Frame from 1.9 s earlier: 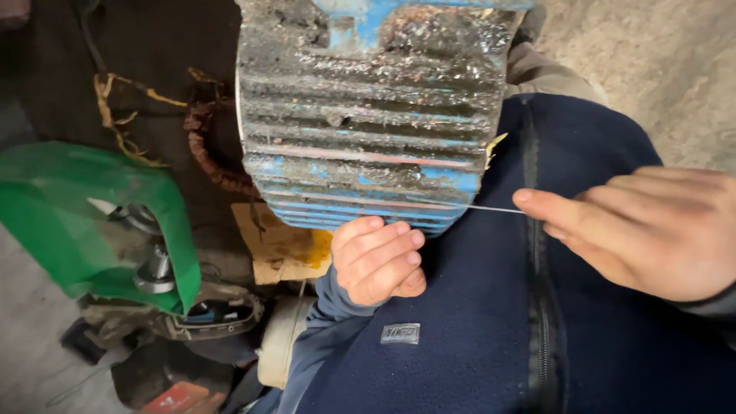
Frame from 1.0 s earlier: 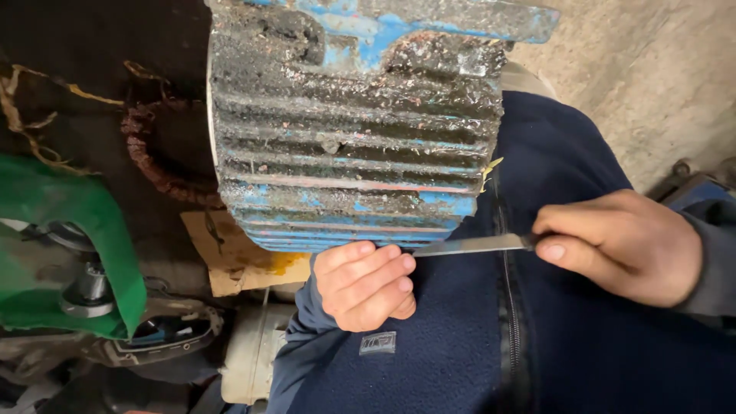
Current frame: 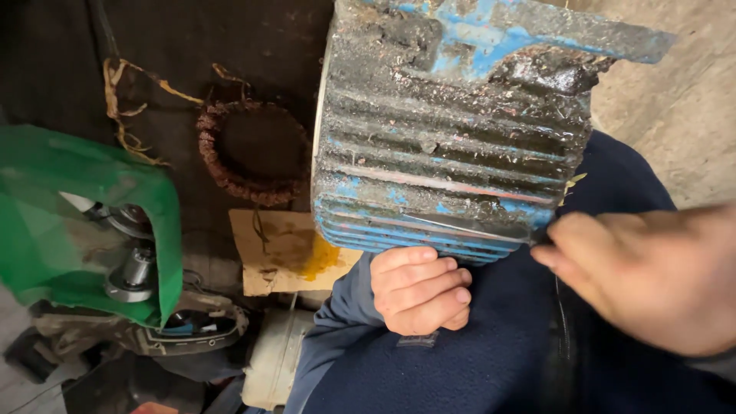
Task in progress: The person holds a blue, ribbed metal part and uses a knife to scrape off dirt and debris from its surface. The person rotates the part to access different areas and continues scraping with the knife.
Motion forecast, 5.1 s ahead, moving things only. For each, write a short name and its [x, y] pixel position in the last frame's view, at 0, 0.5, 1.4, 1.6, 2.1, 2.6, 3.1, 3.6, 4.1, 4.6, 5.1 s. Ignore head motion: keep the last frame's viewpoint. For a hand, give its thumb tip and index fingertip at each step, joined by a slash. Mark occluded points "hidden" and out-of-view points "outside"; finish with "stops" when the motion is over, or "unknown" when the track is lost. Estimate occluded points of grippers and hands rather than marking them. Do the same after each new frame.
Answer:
blue ribbed metal motor housing: [451, 133] [456, 133] [460, 131] [455, 131] [458, 132] [457, 125] [464, 121] [461, 126] [460, 124] [454, 132] [452, 121]
thin-bladed knife: [506, 238] [503, 236] [486, 231] [477, 235] [477, 229] [422, 217] [424, 223] [421, 205] [413, 210] [402, 219] [396, 208]
left hand: [461, 292]/[464, 290] [460, 298]/[461, 293] [458, 297]/[456, 291] [456, 300]/[456, 294] [457, 297]/[455, 290] [455, 291]/[453, 287] [464, 293]/[459, 285] [456, 288]/[453, 282] [458, 286]/[455, 282] [452, 293]/[447, 285] [451, 280]/[447, 281]
right hand: [552, 260]/[584, 247] [533, 260]/[566, 248] [521, 252]/[556, 246] [503, 259]/[541, 236] [513, 247]/[562, 237] [523, 260]/[439, 201] [529, 250]/[441, 215] [531, 232]/[441, 194] [523, 228]/[427, 202] [510, 237]/[417, 212] [503, 232]/[412, 208]

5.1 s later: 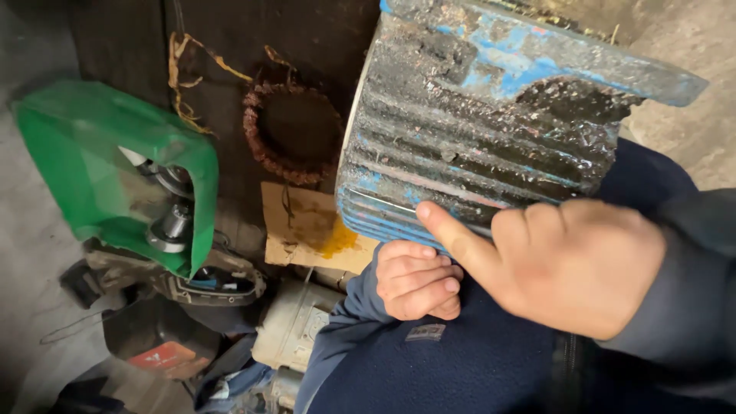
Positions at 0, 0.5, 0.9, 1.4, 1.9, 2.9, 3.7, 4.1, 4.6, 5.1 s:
thin-bladed knife: [414, 212] [408, 220] [395, 212] [392, 209] [400, 226] [462, 234] [448, 223] [449, 226] [445, 223] [442, 218]
left hand: [456, 285]/[452, 284] [461, 294]/[457, 289] [454, 280]/[456, 285] [455, 282]/[454, 285] [462, 280]/[463, 280] [470, 285]/[473, 288] [465, 292]/[463, 287] stops
right hand: [511, 248]/[428, 214] [502, 253]/[419, 220] [486, 245]/[403, 206] [480, 243]/[403, 201] [480, 275]/[411, 220] [562, 264]/[490, 237] [554, 257]/[461, 228] [542, 263]/[472, 230] [549, 251]/[467, 220] [538, 253]/[466, 219]

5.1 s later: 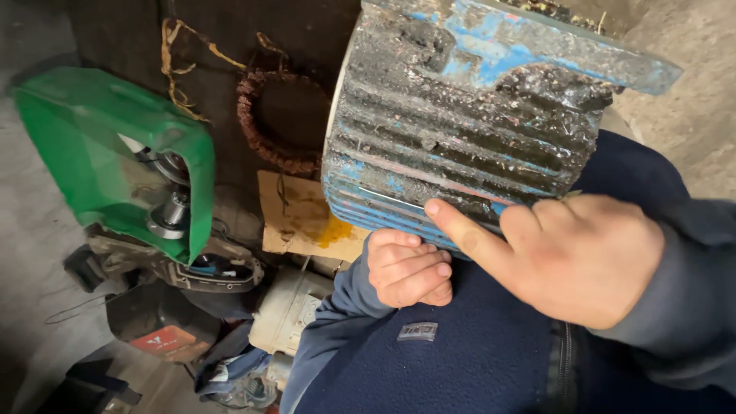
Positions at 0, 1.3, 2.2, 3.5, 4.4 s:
blue ribbed metal motor housing: [462, 131] [459, 129] [462, 138] [452, 153] [455, 155]
thin-bladed knife: [421, 208] [408, 206] [397, 208] [347, 203] [413, 227]
left hand: [444, 265]/[443, 271] [441, 260]/[441, 268] [443, 264]/[446, 273] [441, 289]/[433, 278] [445, 286]/[441, 280]
right hand: [512, 244]/[442, 210] [491, 236]/[418, 202] [485, 243]/[400, 206] [429, 270]/[364, 211] [454, 257]/[391, 211]

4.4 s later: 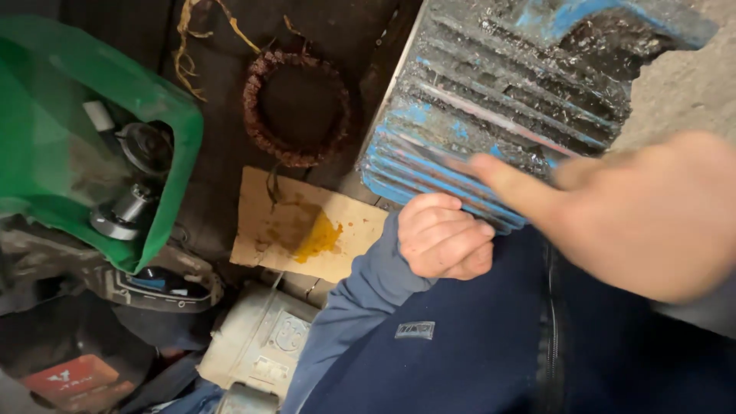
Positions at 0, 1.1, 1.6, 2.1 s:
blue ribbed metal motor housing: [504, 97] [490, 81] [505, 89] [510, 88]
thin-bladed knife: [460, 166] [452, 157] [446, 162] [533, 172]
left hand: [482, 238]/[480, 229] [488, 225]/[490, 220] [487, 233]/[481, 224] [470, 218]/[473, 216]
right hand: [500, 197]/[439, 149] [499, 187]/[448, 143] [479, 186]/[432, 145] [605, 214]/[563, 161]

